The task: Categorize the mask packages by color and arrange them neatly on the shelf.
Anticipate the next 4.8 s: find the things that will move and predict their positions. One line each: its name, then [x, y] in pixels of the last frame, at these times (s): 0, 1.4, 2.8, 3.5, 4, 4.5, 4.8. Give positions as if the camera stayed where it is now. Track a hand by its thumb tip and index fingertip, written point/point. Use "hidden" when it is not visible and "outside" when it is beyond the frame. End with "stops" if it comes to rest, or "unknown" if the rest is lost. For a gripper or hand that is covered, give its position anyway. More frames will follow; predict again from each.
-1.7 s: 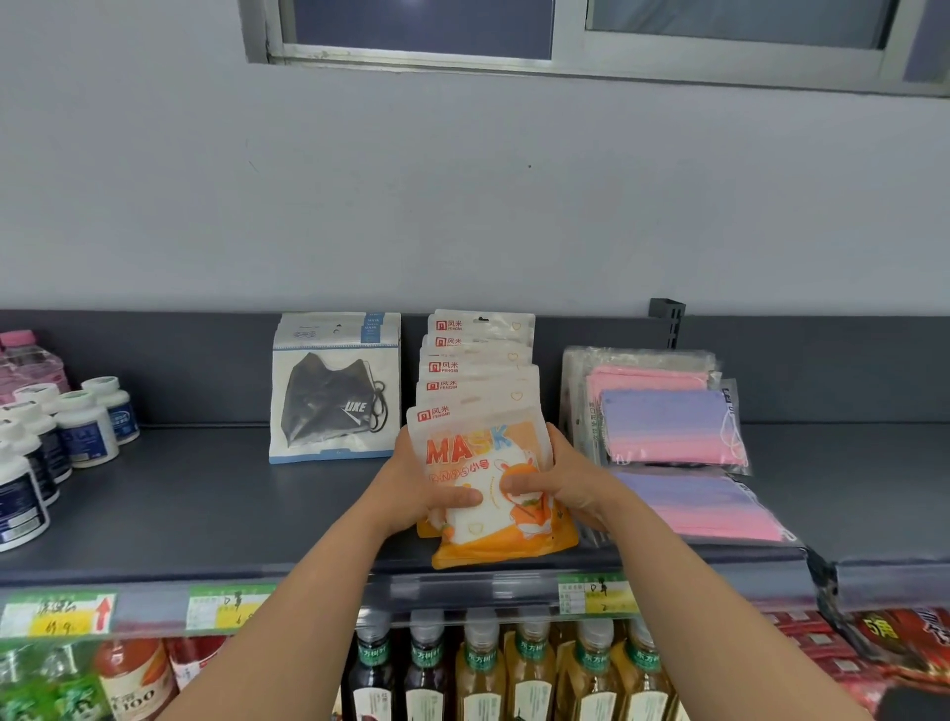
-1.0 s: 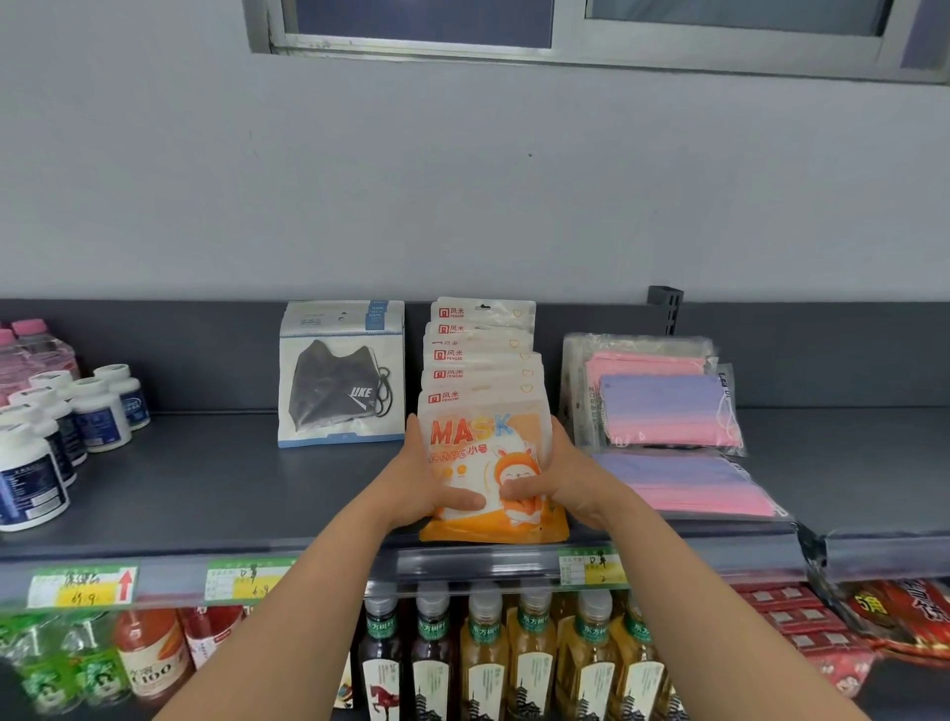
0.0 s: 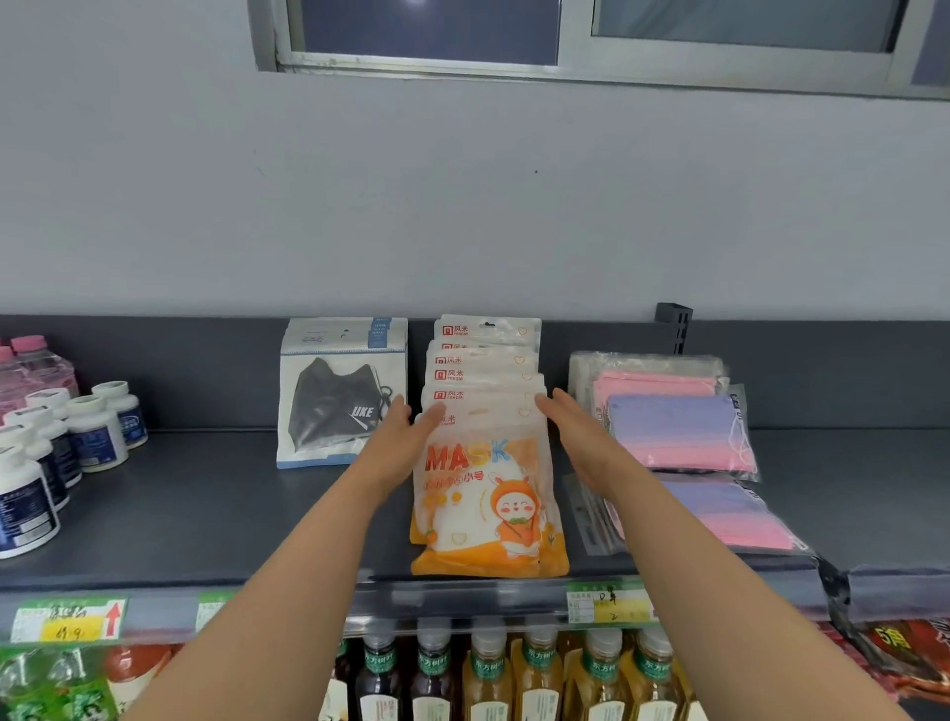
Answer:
left hand: [442, 402]/[411, 393] [438, 344]/[439, 337] [430, 351]/[426, 355] [427, 410]/[443, 430] [432, 429]/[398, 420] [623, 444]/[573, 416] [645, 470]/[596, 463]
right hand: [535, 394]/[553, 386] [533, 344]/[535, 342] [533, 336]/[533, 360] [549, 399]/[512, 420] [576, 417]/[578, 428] [723, 450]/[727, 452] [739, 485]/[749, 485]

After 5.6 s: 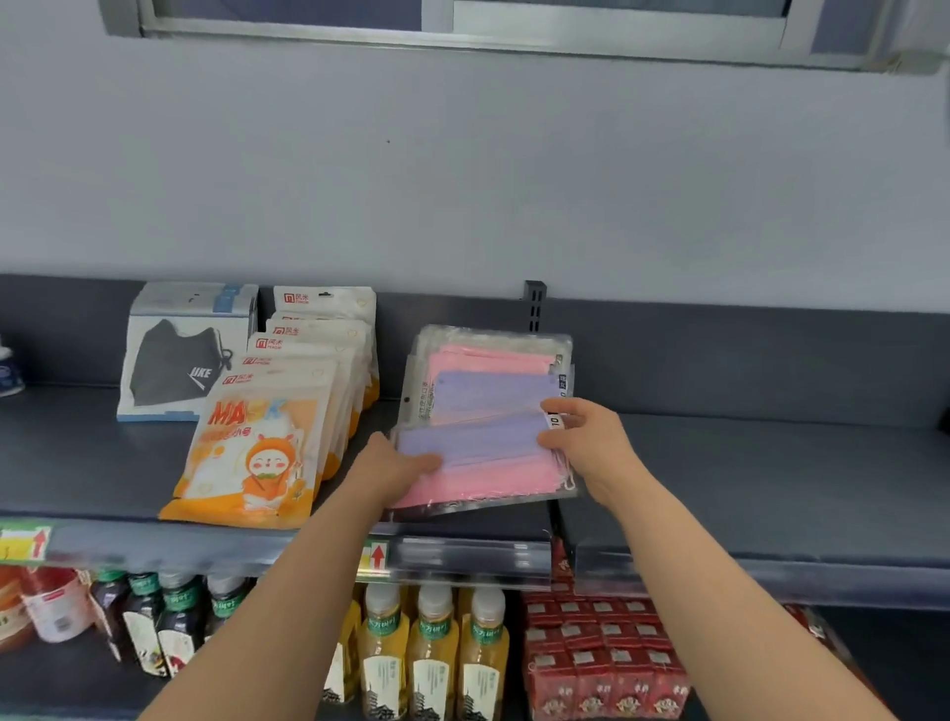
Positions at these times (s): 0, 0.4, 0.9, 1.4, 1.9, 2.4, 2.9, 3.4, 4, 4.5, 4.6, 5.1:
purple-pink mask pack: [481, 461] [498, 417] [495, 398] [482, 392] [471, 392] [468, 392] [464, 390] [465, 388] [469, 390] [469, 399] [470, 397] [476, 385]
stack of pink and purple mask packs: [490, 376] [490, 376] [494, 353] [476, 348] [466, 347] stops
left hand: [441, 460]/[387, 440] [462, 423]/[397, 372] [461, 410]/[416, 351] [452, 406]/[394, 342] [436, 400]/[375, 352] [437, 405]/[366, 371] [434, 405]/[378, 375] [434, 406]/[370, 366] [457, 392]/[432, 318] [452, 423]/[443, 342] [452, 432]/[451, 351] [451, 406]/[459, 352]
right hand: [541, 440]/[540, 407] [565, 420]/[584, 374] [530, 416]/[549, 392] [516, 406]/[527, 370] [504, 419]/[513, 379] [512, 416]/[524, 377] [515, 411]/[533, 376] [514, 406]/[536, 374] [499, 395]/[525, 367] [499, 420]/[550, 360] [501, 431]/[548, 357] [501, 415]/[532, 349]

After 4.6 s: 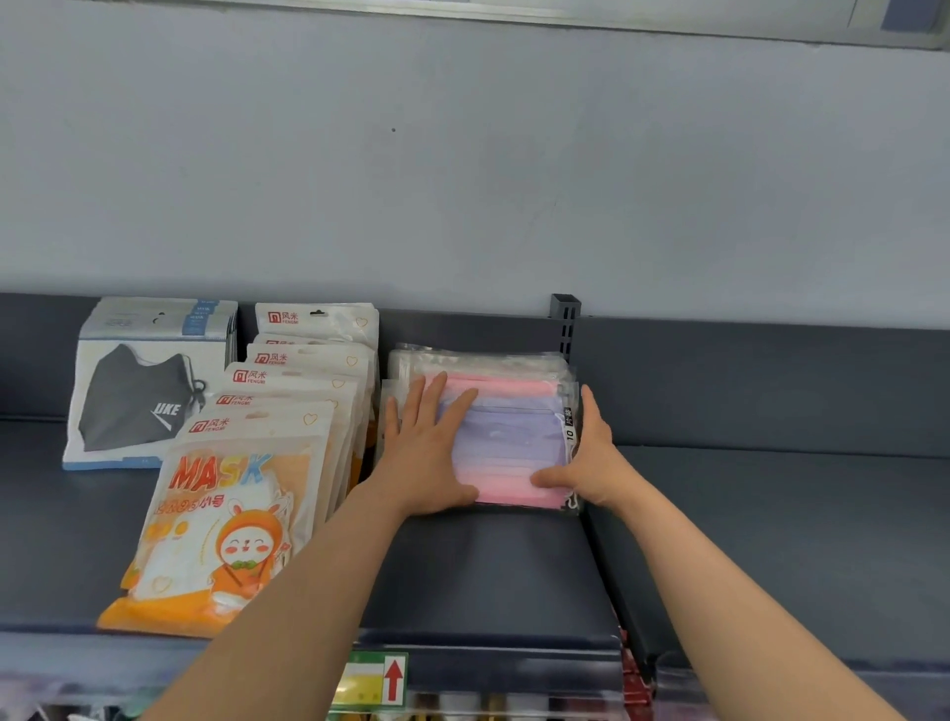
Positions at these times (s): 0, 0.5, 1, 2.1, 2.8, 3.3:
purple-pink mask pack: [502, 450] [506, 433] [503, 434] [490, 434] stops
left hand: [474, 484]/[471, 384] [470, 448]/[478, 383] [458, 476]/[458, 405] [439, 476]/[439, 418] [456, 473]/[444, 415] [449, 466]/[440, 414]
right hand: [533, 482]/[585, 389] [530, 460]/[567, 381] [540, 470]/[572, 383] [539, 477]/[578, 400] [585, 377]/[558, 387] [592, 360]/[553, 383]

